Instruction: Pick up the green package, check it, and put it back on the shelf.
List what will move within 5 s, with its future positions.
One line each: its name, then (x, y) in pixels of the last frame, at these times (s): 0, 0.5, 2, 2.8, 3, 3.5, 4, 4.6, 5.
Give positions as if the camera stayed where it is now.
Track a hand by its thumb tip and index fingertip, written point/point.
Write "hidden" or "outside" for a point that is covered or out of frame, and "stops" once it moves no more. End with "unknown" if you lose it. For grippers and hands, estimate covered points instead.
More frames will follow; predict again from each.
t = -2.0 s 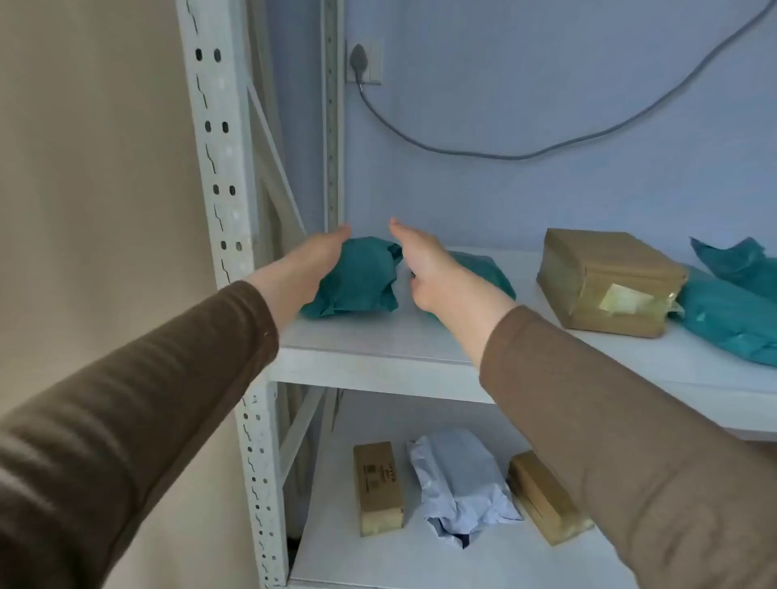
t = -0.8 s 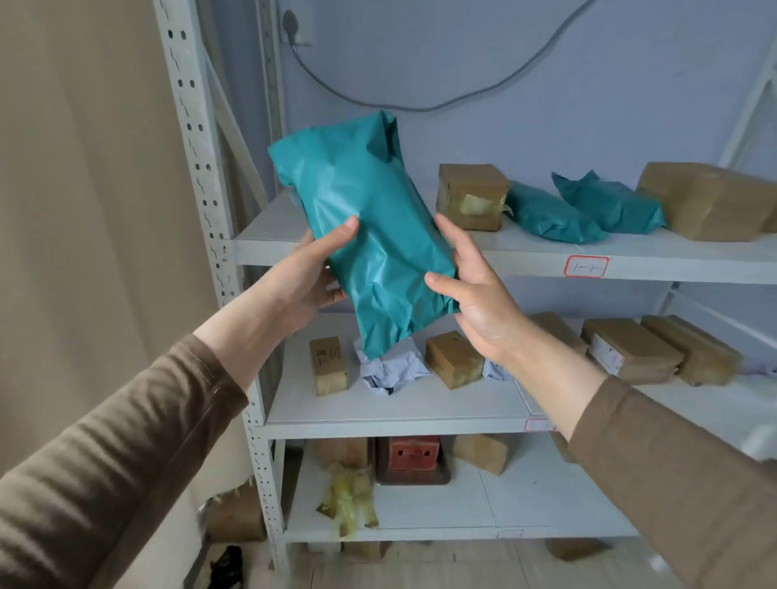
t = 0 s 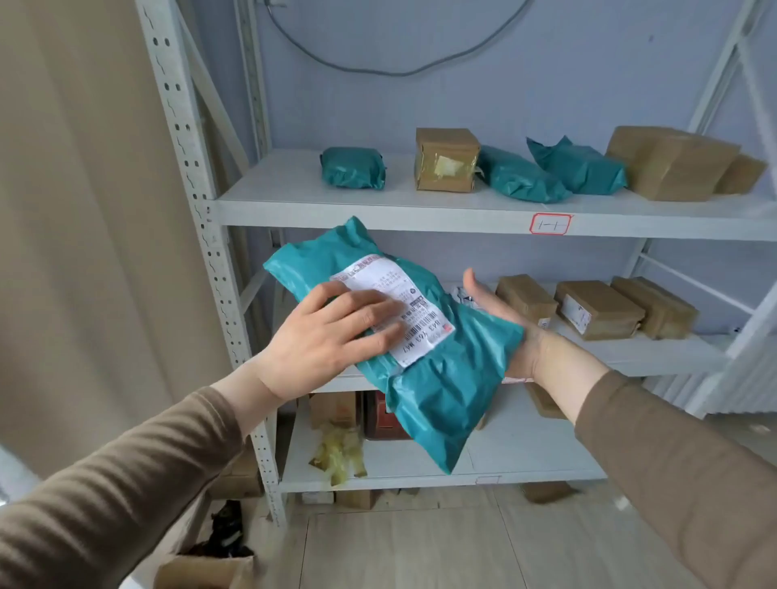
green mailer package: (401, 338) (394, 273) (280, 161) (273, 166) stops
small green mailer package: (353, 168) (353, 168) (353, 168) (353, 163) (363, 155) (406, 254) (404, 317) (438, 352) (434, 287)
left hand: (375, 325)/(399, 314) (374, 287)/(353, 268) (269, 148)/(254, 135) (346, 158)/(335, 152) (349, 162)/(333, 142) (386, 270)/(352, 238) (411, 352)/(398, 327) (395, 353)/(385, 287) (426, 310)/(407, 282)
right hand: (455, 273)/(411, 315) (402, 294)/(405, 280) (314, 152)/(317, 141) (367, 162)/(370, 162) (385, 164)/(391, 153) (463, 282)/(464, 274) (482, 345)/(471, 337) (462, 362)/(461, 335) (453, 288)/(458, 265)

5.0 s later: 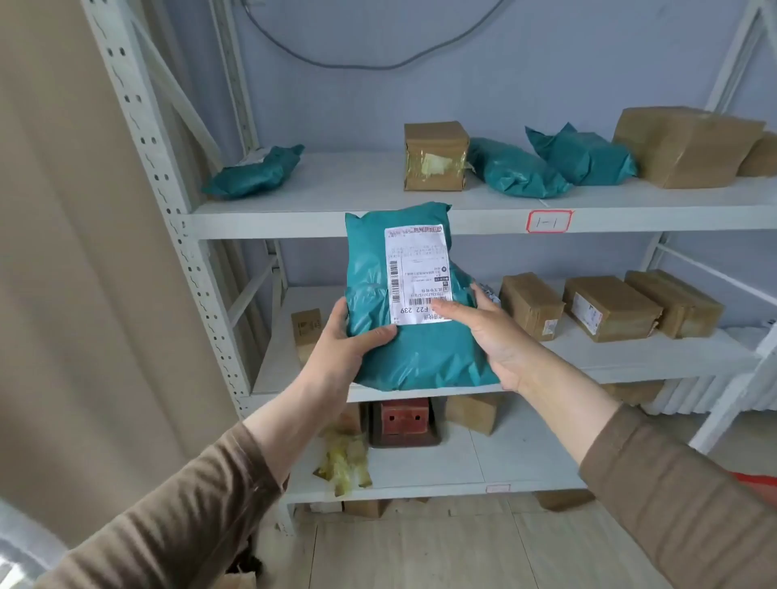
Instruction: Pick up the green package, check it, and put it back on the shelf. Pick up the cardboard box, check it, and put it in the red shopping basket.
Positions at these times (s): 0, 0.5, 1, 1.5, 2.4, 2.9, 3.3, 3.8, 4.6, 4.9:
small green mailer package: (410, 301) (354, 158) (346, 171) (337, 167) stops
taped cardboard box: (436, 155) (436, 155) (436, 155) (435, 156) (493, 163) (528, 318) (525, 344) (497, 311) (535, 288) (536, 280)
left hand: (398, 330)/(378, 298) (348, 165)/(335, 159) (338, 164)/(313, 152) (418, 125)/(414, 138) (479, 152)/(452, 144) (544, 351)/(485, 283) (512, 396)/(514, 312) (482, 404)/(438, 322) (496, 321)/(459, 302) (516, 299)/(469, 278)
right hand: (427, 304)/(435, 276) (375, 165)/(380, 149) (369, 164)/(371, 155) (446, 125)/(465, 123) (521, 159)/(521, 142) (582, 333)/(564, 291) (603, 318)/(559, 328) (552, 324)/(554, 286) (570, 321)/(565, 289) (557, 313)/(570, 295)

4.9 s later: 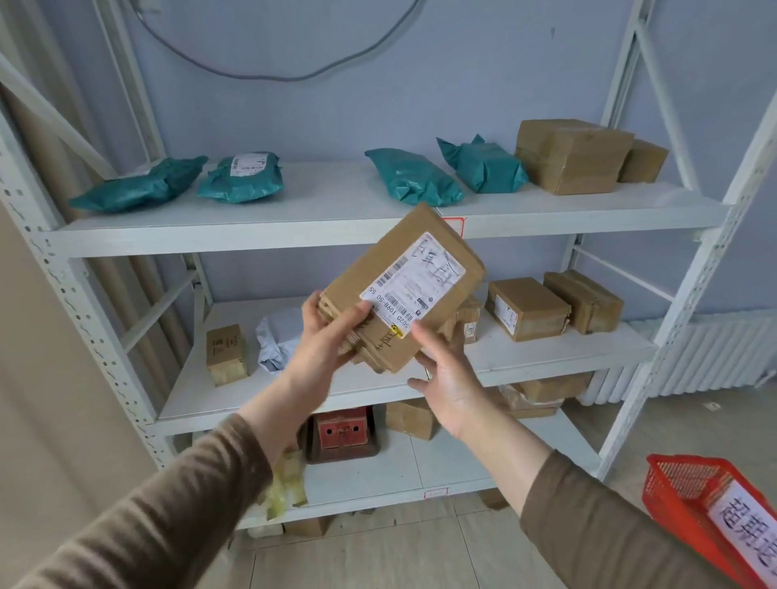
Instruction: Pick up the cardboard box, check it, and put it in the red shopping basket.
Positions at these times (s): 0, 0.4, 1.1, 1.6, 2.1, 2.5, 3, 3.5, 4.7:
taped cardboard box: (402, 288) (406, 358) (554, 350) (612, 363) (736, 413) outside outside outside (688, 518)
left hand: (373, 308)/(341, 289) (399, 334)/(418, 253) (523, 346)/(509, 342) (592, 352)/(599, 360) (707, 402)/(718, 410) outside outside outside (687, 526)/(668, 515)
right hand: (403, 321)/(441, 301) (442, 392)/(448, 313) (576, 369)/(572, 363) (629, 371)/(632, 380) (764, 429)/(756, 427) outside outside outside (721, 531)/(709, 522)

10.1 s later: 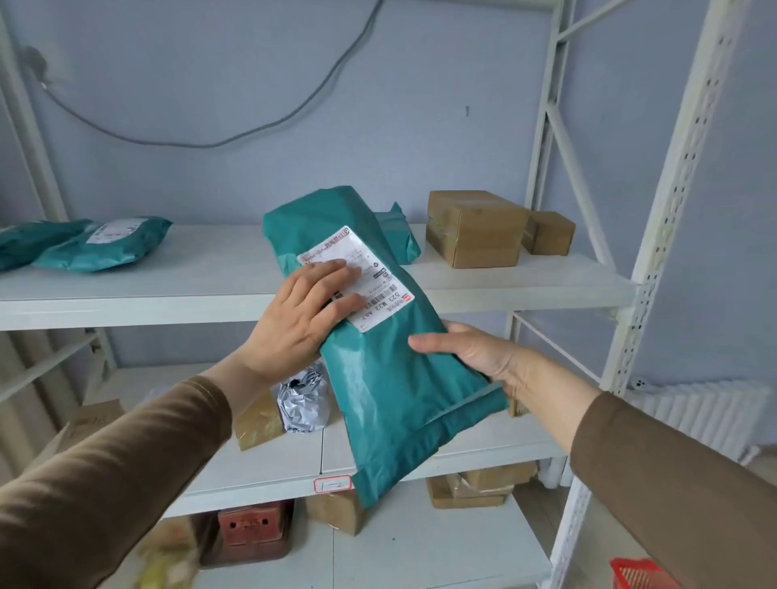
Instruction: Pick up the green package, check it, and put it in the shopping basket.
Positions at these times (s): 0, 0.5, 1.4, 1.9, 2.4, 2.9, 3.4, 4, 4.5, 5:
long flat green mailer package: (376, 340) (389, 306) (287, 237) (287, 251) stops
boxy green mailer package: (398, 234) (398, 234) (398, 234) (398, 234) (388, 237) (390, 221) (371, 239) (476, 422) (495, 401) (505, 348)
left hand: (347, 313)/(356, 284) (379, 330)/(359, 306) (290, 243)/(280, 241) (296, 198)/(274, 190) (385, 225)/(383, 235) (389, 255)/(394, 261) (442, 321)/(409, 294) (437, 362)/(442, 327) (435, 384)/(461, 364) (484, 403)/(458, 364)
right hand: (406, 350)/(389, 344) (399, 328)/(394, 312) (306, 252)/(310, 242) (357, 209)/(361, 197) (398, 221)/(408, 239) (437, 262)/(445, 252) (492, 310)/(486, 288) (493, 359)/(468, 367) (481, 371)/(496, 332) (516, 363)/(494, 316)

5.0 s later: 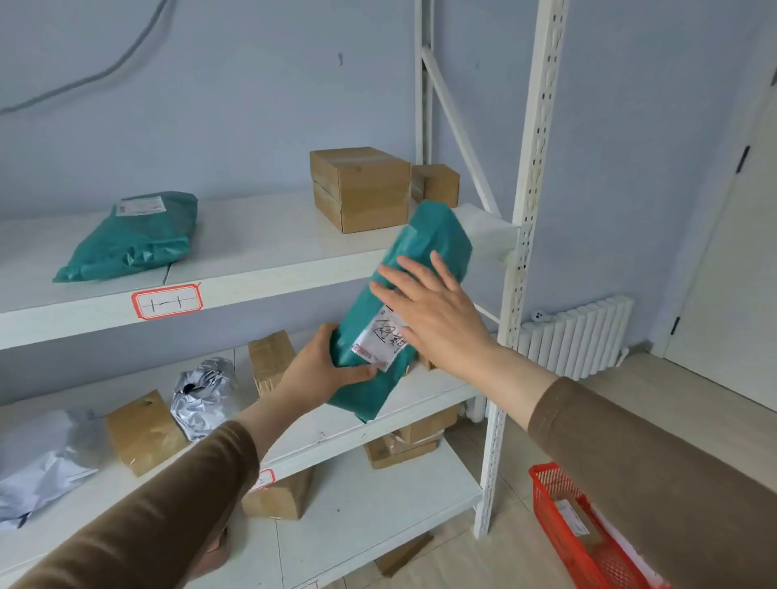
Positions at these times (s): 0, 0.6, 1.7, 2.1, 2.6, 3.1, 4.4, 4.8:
boxy green mailer package: (398, 310) (455, 311) (646, 416) (682, 420) (651, 458) (617, 484) (589, 507) (601, 499)
left hand: (379, 370)/(352, 335) (459, 371)/(452, 357) (652, 457)/(630, 440) (693, 457)/(670, 443) (667, 483)/(645, 474) (642, 515)/(622, 506) (609, 525)/(604, 543) (624, 530)/(627, 539)
right hand: (405, 323)/(376, 279) (472, 373)/(470, 357) (678, 454)/(669, 452) (712, 440)/(708, 455) (673, 471)/(670, 477) (646, 507)/(649, 513) (608, 524)/(612, 535) (627, 518)/(623, 534)

